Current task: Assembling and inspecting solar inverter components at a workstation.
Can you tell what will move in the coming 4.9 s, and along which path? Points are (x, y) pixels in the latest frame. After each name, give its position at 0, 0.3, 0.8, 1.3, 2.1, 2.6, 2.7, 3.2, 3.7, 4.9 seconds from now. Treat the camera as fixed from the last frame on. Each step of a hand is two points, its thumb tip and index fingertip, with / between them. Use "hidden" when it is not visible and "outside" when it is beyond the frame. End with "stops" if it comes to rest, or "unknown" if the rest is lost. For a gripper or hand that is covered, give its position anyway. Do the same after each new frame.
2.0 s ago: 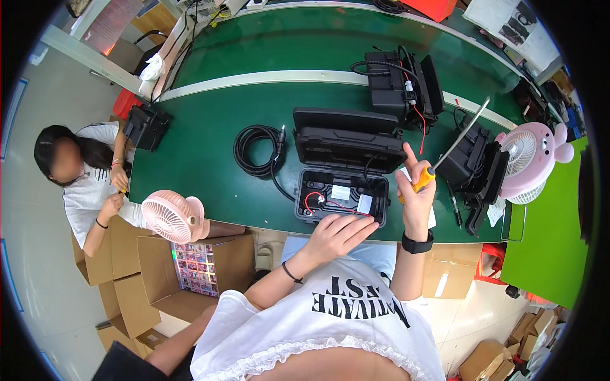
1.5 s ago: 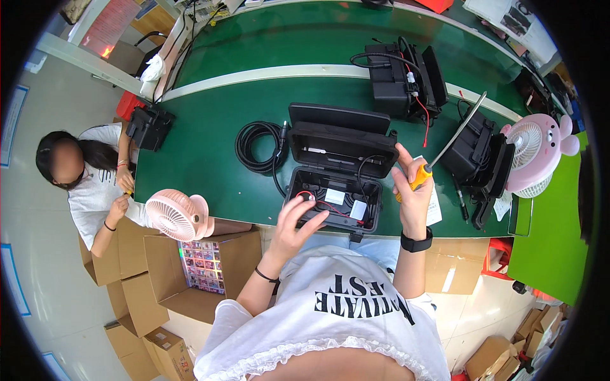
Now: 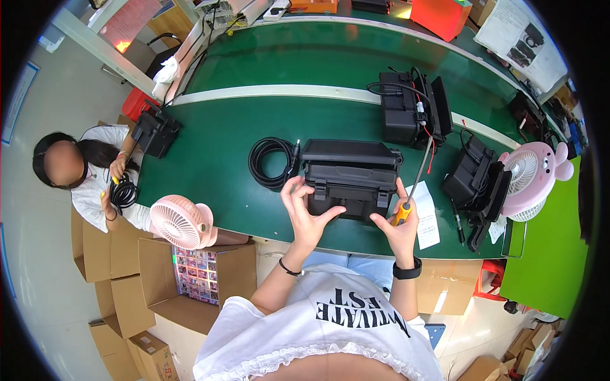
black case with solar panel lid and coiled cable: (350, 181) (350, 180) (349, 178) (347, 176) (346, 173) (344, 170) (343, 168) (339, 174) (341, 174) (341, 179)
long screwdriver with yellow handle: (409, 199) (408, 198) (401, 202) (409, 195) (401, 170) (396, 166) (395, 165) (388, 177) (369, 201) (385, 243)
left hand: (344, 208)/(311, 188) (342, 207)/(313, 174) (343, 206)/(314, 187) (341, 203)/(315, 185) (319, 181)/(304, 166) (314, 173)/(295, 145) (310, 173)/(293, 146) (299, 175)/(286, 157) (304, 165)/(290, 146) (318, 180)/(298, 154)
right hand: (375, 212)/(399, 212) (376, 206)/(398, 210) (374, 206)/(389, 213) (377, 193)/(394, 202) (377, 183)/(397, 166) (373, 179)/(388, 161) (372, 177)/(386, 162) (377, 187)/(390, 180) (356, 215)/(370, 212) (382, 256)/(383, 245)

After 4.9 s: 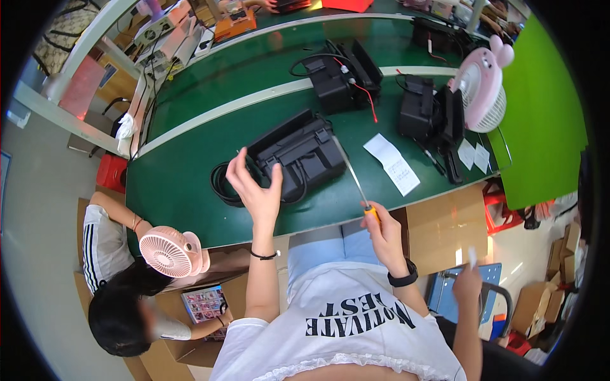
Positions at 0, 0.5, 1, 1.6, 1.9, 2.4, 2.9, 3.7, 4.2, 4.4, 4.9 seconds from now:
black case with solar panel lid and coiled cable: (297, 157) (297, 156) (296, 154) (295, 153) (293, 151) (295, 151) (297, 156) (297, 152) (264, 144) stops
long screwdriver with yellow handle: (365, 201) (369, 208) (352, 207) (335, 208) (330, 209) (328, 222) (329, 233) (314, 229) (300, 225) (313, 215) (322, 212)
left hand: (278, 166)/(251, 149) (310, 149)/(300, 125) (289, 133)/(289, 129) (285, 132)/(287, 128) (283, 132)/(287, 129) (280, 132)/(286, 129) (280, 132)/(287, 131) (275, 132)/(282, 130) (253, 117)/(259, 115) (247, 114)/(253, 113) (248, 118)/(253, 116)
right hand: (368, 214)/(365, 205) (369, 209)/(369, 197) (358, 217)/(358, 201) (351, 217)/(351, 203) (347, 220)/(348, 204) (346, 222)/(331, 211) (338, 231)/(326, 217) (333, 224)/(316, 214) (359, 255)/(347, 233) (378, 252)/(368, 229) (383, 240)/(374, 218)

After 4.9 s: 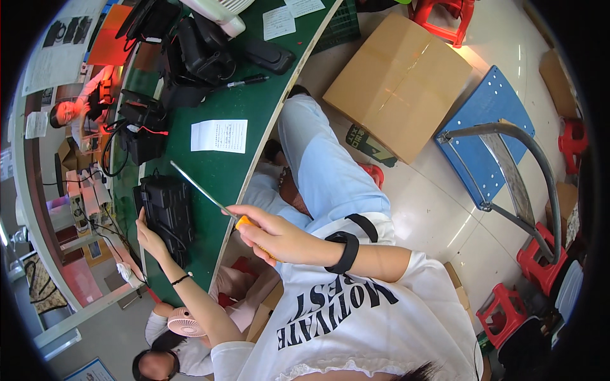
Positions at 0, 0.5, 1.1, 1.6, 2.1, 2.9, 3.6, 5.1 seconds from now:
long screwdriver with yellow handle: (234, 216) (240, 215) (203, 168) (204, 166) (207, 170) (203, 172) (201, 166) (201, 166)
left hand: (135, 220)/(142, 208) (136, 219)/(143, 208) (306, 210)/(307, 204) (320, 180)/(319, 176) (318, 185)/(323, 183) (361, 240)/(353, 243) (389, 278)/(381, 282) (373, 274)/(371, 278)
right hand: (242, 228)/(227, 211) (246, 227)/(233, 211) (231, 189)/(204, 162) (228, 175)/(210, 170) (233, 182)/(222, 187) (222, 167)/(211, 169) (318, 121)/(318, 121) (311, 146)/(306, 143)

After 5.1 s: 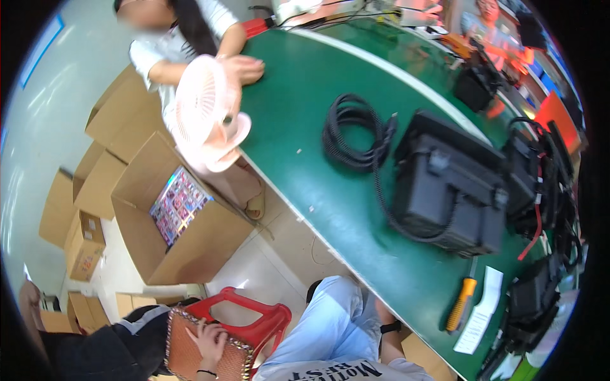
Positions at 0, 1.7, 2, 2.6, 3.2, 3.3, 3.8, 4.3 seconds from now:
small square printed paper slip: hidden hidden outside (491, 357) (514, 371) stops
left hand: (226, 338)/(222, 332) (306, 269)/(314, 265) (429, 368)/(483, 321) (453, 350)/(474, 316) (377, 345)/(387, 344) (374, 346)/(385, 345) (373, 339)/(388, 338) (374, 111)/(382, 98)
right hand: (379, 296)/(383, 290) outside outside (440, 374)/(456, 367) outside outside outside (420, 297)/(421, 291)

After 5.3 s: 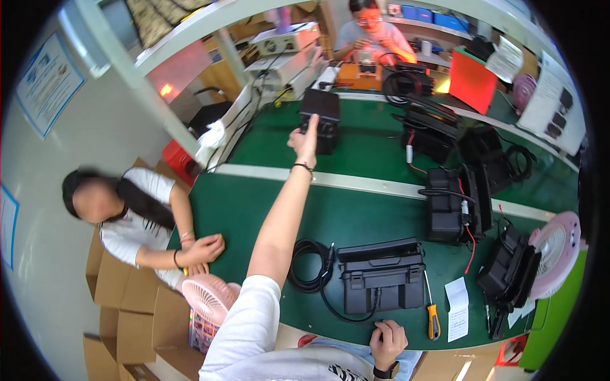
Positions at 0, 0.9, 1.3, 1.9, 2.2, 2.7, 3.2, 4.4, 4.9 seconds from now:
black case with solar panel lid and coiled cable: (382, 277) (382, 277) (382, 277) (387, 279) (381, 306) (363, 322) (377, 315) (389, 315) (390, 305)
long screwdriver with yellow handle: (431, 305) (431, 305) (431, 305) (433, 303) (442, 309) (438, 320) (454, 332) (435, 355) (448, 338)
black case with solar panel lid: (320, 120) (297, 157) (300, 184) stops
left hand: (316, 117)/(297, 130) (278, 154)/(275, 158) (282, 208)/(272, 205) (374, 277)/(381, 265) (367, 308)/(376, 300) (345, 344)/(348, 352) (354, 340)/(357, 351) (355, 298)/(371, 276) (370, 355)/(345, 315)
right hand: (382, 328)/(380, 325) (378, 327)/(376, 326) (386, 328)/(385, 326) (432, 320)/(444, 308) (437, 327)/(450, 311) (419, 332)/(433, 318) (421, 339)/(444, 325) (408, 367)/(406, 358) (424, 347)/(423, 338)

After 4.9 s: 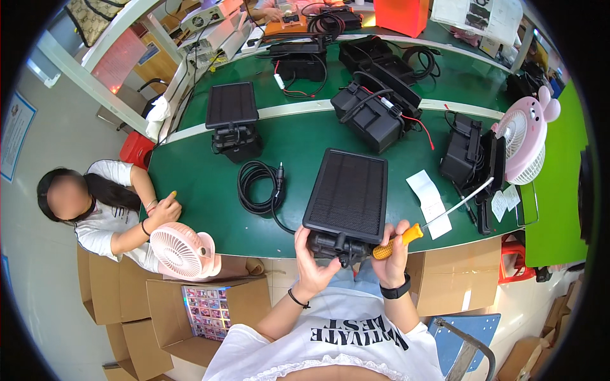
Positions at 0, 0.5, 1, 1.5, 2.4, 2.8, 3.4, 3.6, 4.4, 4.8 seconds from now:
black case with solar panel lid and coiled cable: (346, 205) (325, 198) (323, 197) (314, 196) (359, 207) (333, 198) (331, 191) (329, 191) (327, 210) (311, 221)
long screwdriver with yellow handle: (423, 226) (387, 233) (408, 223) (413, 228) (438, 221) (430, 227) (397, 221) (397, 222) (414, 205) (399, 197)
left hand: (343, 264)/(302, 225) (268, 203)/(273, 188) (272, 188)/(287, 183) (276, 223)/(273, 207) (319, 161)/(339, 169) (278, 182)/(299, 174) (286, 190)/(285, 177) (285, 188)/(285, 174) (280, 213)/(284, 196) (311, 252)/(267, 224)
right hand: (398, 240)/(395, 232) (356, 238)/(359, 234) (378, 222)/(380, 216) (385, 229)/(386, 223) (415, 222)/(415, 212) (404, 225)/(404, 213) (371, 228)/(375, 211) (370, 228)/(374, 211) (386, 208)/(391, 200) (368, 207)/(378, 206)

